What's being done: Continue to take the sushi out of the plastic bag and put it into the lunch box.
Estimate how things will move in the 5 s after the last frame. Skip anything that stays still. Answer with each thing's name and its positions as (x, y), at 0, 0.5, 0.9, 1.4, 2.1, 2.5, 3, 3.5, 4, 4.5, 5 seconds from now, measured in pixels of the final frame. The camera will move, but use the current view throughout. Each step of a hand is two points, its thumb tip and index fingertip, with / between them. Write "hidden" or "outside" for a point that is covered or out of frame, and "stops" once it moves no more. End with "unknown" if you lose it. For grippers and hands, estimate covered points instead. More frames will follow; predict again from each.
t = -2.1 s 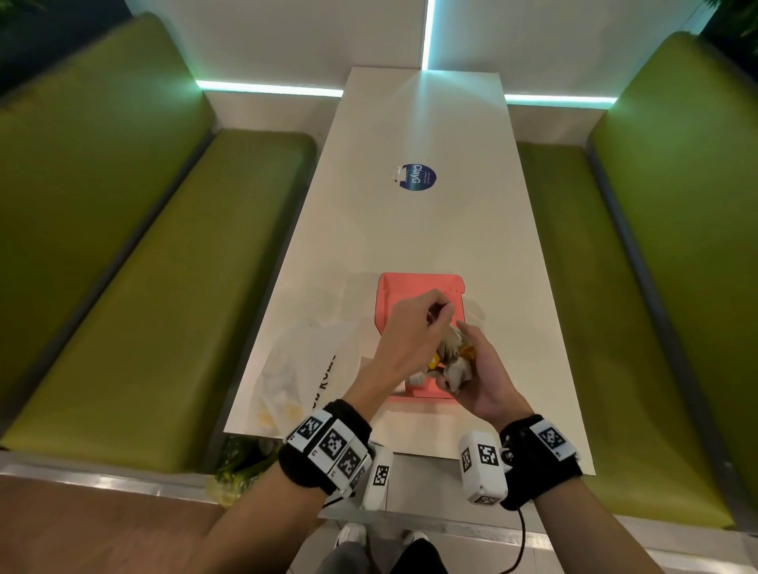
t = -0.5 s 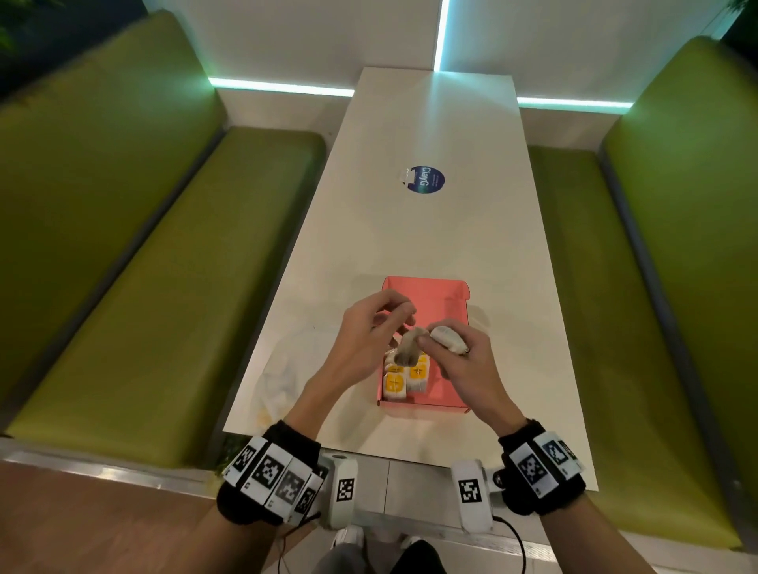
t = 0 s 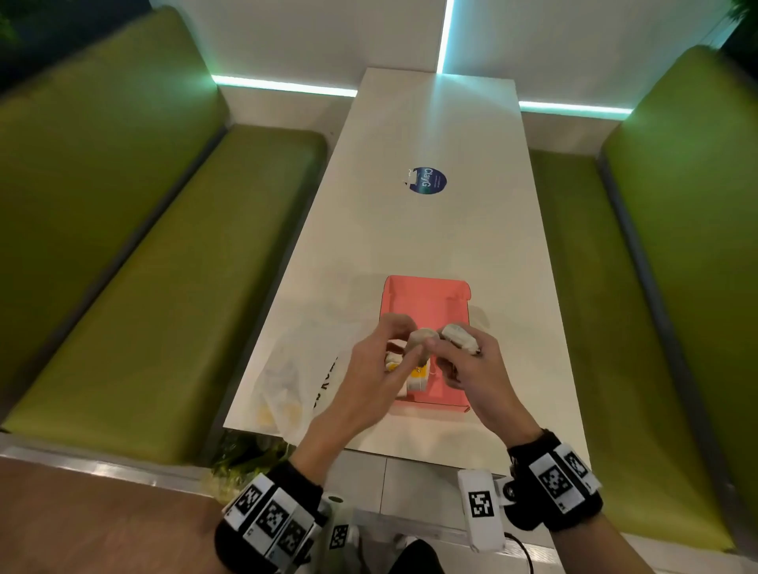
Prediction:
bunch of white sushi packets with yellow labels: (459, 338) (458, 353) (452, 347) (433, 371) (454, 354) (460, 380) (441, 372) hidden hidden hidden (428, 364)
white wrapped sushi packet: (419, 342) (411, 347) (403, 357) (390, 318) (419, 387) (409, 380) (412, 393) (401, 379) (392, 373) (391, 370) hidden
left hand: (425, 343)/(418, 332) (400, 340)/(403, 342) (393, 349)/(398, 351) (387, 329)/(385, 304) (399, 393)/(417, 381) (391, 395)/(408, 374) (398, 407)/(405, 405) (381, 407)/(386, 401) (407, 416)/(403, 386) (410, 419)/(403, 389) (411, 379)/(410, 358)
right hand: (428, 337)/(441, 353) (438, 343)/(425, 322) (424, 338)/(417, 344) (402, 363)/(397, 371) (419, 355)/(421, 362) (430, 376)/(422, 387) (411, 378)/(415, 384) (395, 369)/(400, 368) (388, 365)/(386, 363) (394, 376)/(388, 369) (435, 332)/(415, 353)

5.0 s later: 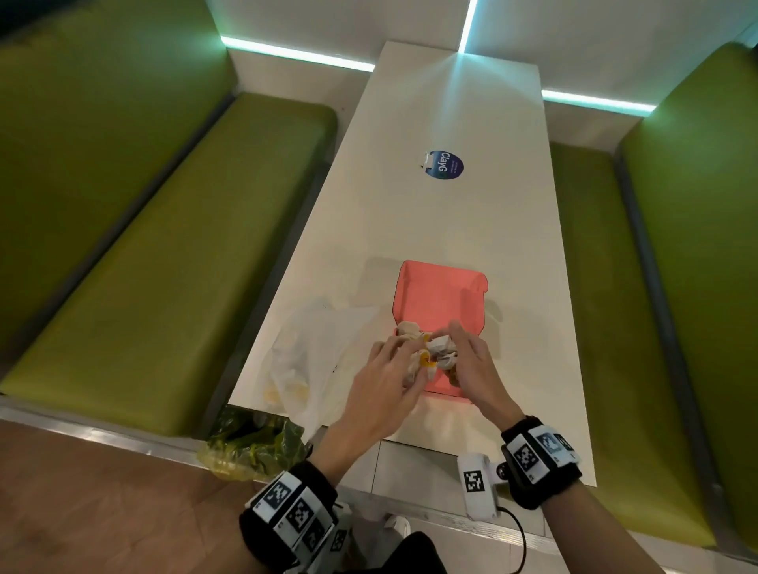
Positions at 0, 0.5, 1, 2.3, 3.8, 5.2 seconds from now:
bunch of white sushi packets with yellow labels: (443, 354) (466, 362) (475, 349) (480, 328) hidden (468, 354)
sushi packet with yellow label: hidden (449, 330) (440, 329) (447, 350) (428, 353) hidden
left hand: (427, 368)/(425, 346) (451, 327)/(447, 331) (424, 316)/(421, 322) (454, 351)/(458, 353) (443, 410)/(431, 394) (459, 344)/(458, 347)
right hand: (453, 322)/(430, 342) (468, 323)/(449, 343) (453, 333)/(452, 335) (452, 334)/(458, 344) (431, 352)/(431, 352) (443, 364)/(447, 333)

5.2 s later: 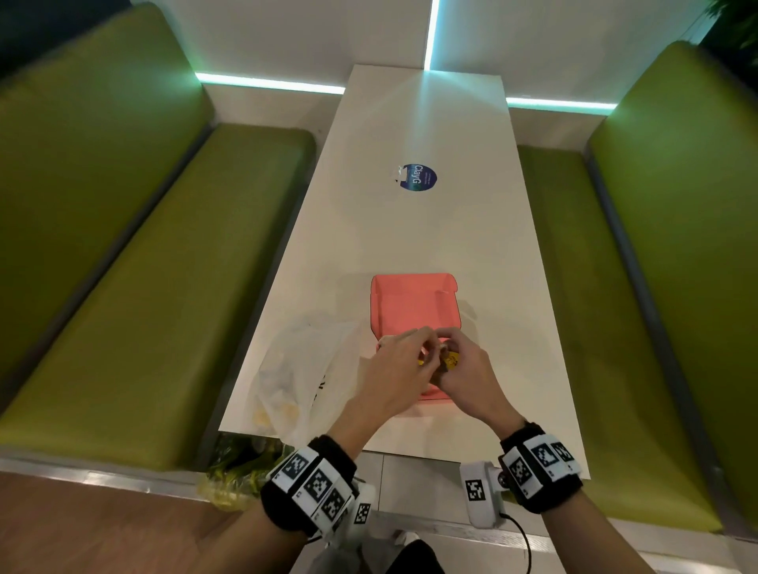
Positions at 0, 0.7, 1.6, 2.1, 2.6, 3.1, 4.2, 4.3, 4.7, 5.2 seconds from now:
bunch of white sushi packets with yellow labels: (449, 359) (460, 354) (469, 350) (448, 369) (442, 376) (429, 393) (442, 379) (437, 381) (433, 382) (430, 375)
sushi packet with yellow label: hidden (425, 336) (400, 351) (405, 351) (391, 347) (403, 345) (416, 386) (416, 387) (414, 373) (410, 368)
left hand: (438, 349)/(438, 352) (409, 327)/(405, 307) (390, 351)/(395, 352) (393, 351)/(401, 349) (383, 346)/(387, 342) (394, 347)/(397, 342) (402, 393)/(403, 383) (406, 397)/(408, 386) (426, 420)/(425, 398) (426, 425)/(424, 398)
right hand: (426, 371)/(426, 340) (434, 344)/(436, 350) (443, 337)/(442, 344) (412, 365)/(422, 345) (410, 371)/(411, 378) (407, 382)/(398, 368) (427, 372)/(422, 367) (423, 377)/(418, 373) (418, 379)/(419, 378) (416, 376)/(418, 374)

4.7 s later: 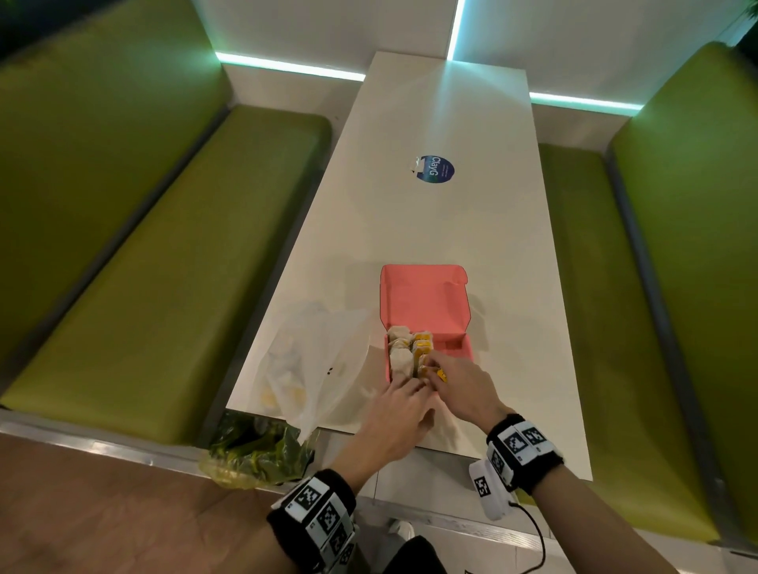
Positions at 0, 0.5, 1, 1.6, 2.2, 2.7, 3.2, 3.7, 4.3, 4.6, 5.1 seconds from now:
bunch of white sushi packets with yellow labels: (441, 374) (439, 367) (433, 362) (462, 360) (464, 368) (468, 346) (476, 347) (480, 356) (468, 379) stops
sushi packet with yellow label: hidden hidden hidden hidden (433, 336) (440, 330) (447, 332) (458, 329) (453, 331) stops
left hand: (432, 411)/(432, 390) (432, 416)/(431, 390) (439, 420)/(431, 401) (442, 392)/(439, 377) (421, 332)/(429, 334) (434, 346)/(433, 332) (428, 334)/(431, 330) (415, 335)/(421, 333) (431, 343)/(438, 340) (429, 351)/(435, 347) (413, 340)/(417, 338)
right hand: (426, 370)/(427, 369) (424, 367)/(426, 365) (422, 359)/(422, 350) (480, 326)/(450, 346) (460, 335)/(452, 356) (443, 331)/(439, 331) (448, 332)/(447, 327) (456, 336)/(446, 337) (452, 344)/(445, 344) stops

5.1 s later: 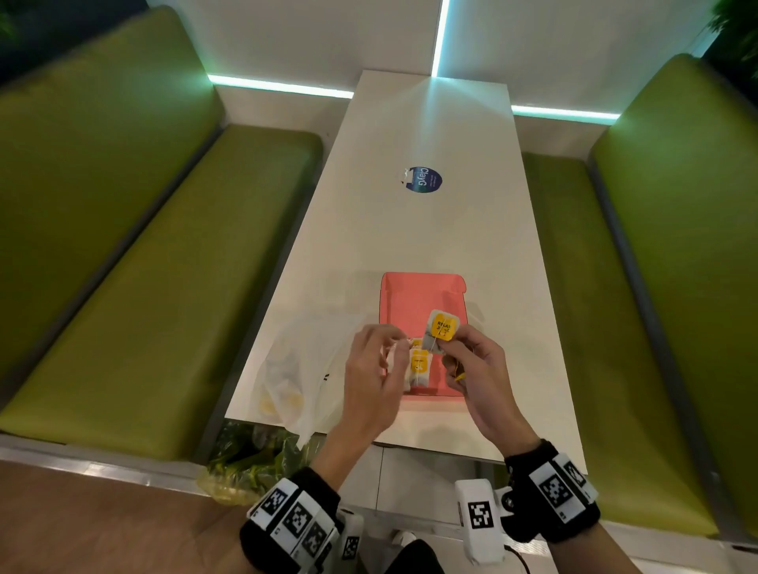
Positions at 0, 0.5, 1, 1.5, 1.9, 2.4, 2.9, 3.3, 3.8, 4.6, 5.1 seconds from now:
bunch of white sushi packets with yellow labels: (459, 373) (469, 359) (470, 358) hidden hidden hidden (448, 369) (458, 368) (456, 376) (457, 370) (457, 367)
sushi packet with yellow label: (441, 328) (434, 341) (432, 365) (420, 372) (416, 364) (418, 363) (426, 379) stops
sushi packet with yellow label: hidden hidden hidden hidden hidden hidden hidden hidden (445, 355) (431, 328) (433, 334)
left hand: (405, 340)/(409, 338) (423, 326)/(427, 331) (429, 346)/(434, 351) (406, 382)/(403, 377) (427, 411)/(424, 395) (433, 414)/(423, 398) (435, 401)/(432, 378) (452, 359)/(456, 344) (437, 356)/(441, 348) (427, 330)/(423, 328) (424, 329)/(421, 313)
right hand: (442, 341)/(434, 340) (435, 349)/(438, 336) (436, 355)/(435, 348) (427, 369)/(423, 366) (419, 371)/(421, 373) (419, 361)/(420, 354) (448, 338)/(437, 353) (476, 323)/(443, 333) (457, 329)/(438, 346) (429, 333)/(424, 328) (434, 337)/(433, 331)

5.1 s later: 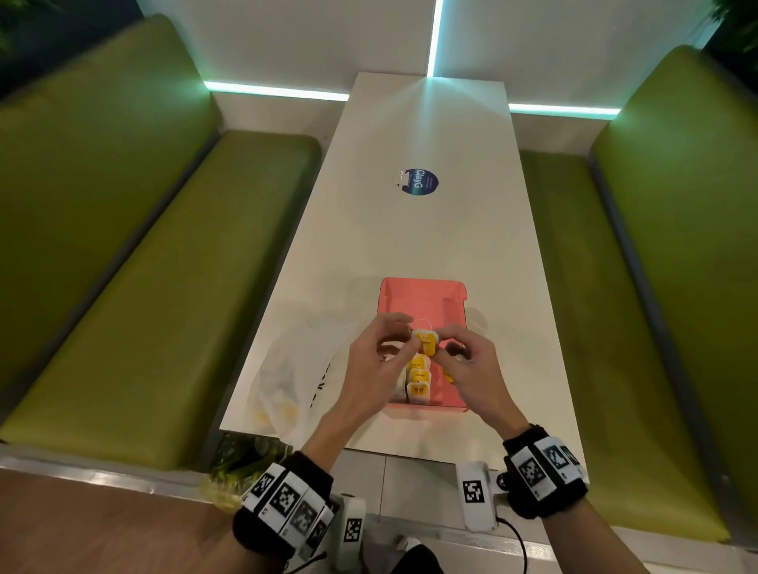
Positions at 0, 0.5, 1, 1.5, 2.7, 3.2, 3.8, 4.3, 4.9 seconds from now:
bunch of white sushi packets with yellow labels: (450, 376) (464, 374) (461, 362) (470, 389) hidden hidden hidden hidden hidden
sushi packet with yellow label: (425, 343) (419, 351) (415, 364) (408, 362) (406, 338) (424, 361) (445, 379) (438, 363) (439, 363)
left hand: (416, 338)/(412, 321) (416, 343)/(405, 315) (411, 357)/(406, 341) (395, 351)/(406, 357) (399, 340)/(401, 339) (428, 367)/(416, 359) (430, 426)/(430, 399) (429, 429)/(424, 406) (438, 429)/(434, 402)
right hand: (426, 346)/(425, 340) (443, 341)/(442, 329) (434, 332)/(435, 336) (436, 366)/(446, 372) (410, 389)/(396, 369) (428, 353)/(426, 353) (445, 369)/(445, 371) (439, 350)/(442, 354) (438, 351)/(441, 340)

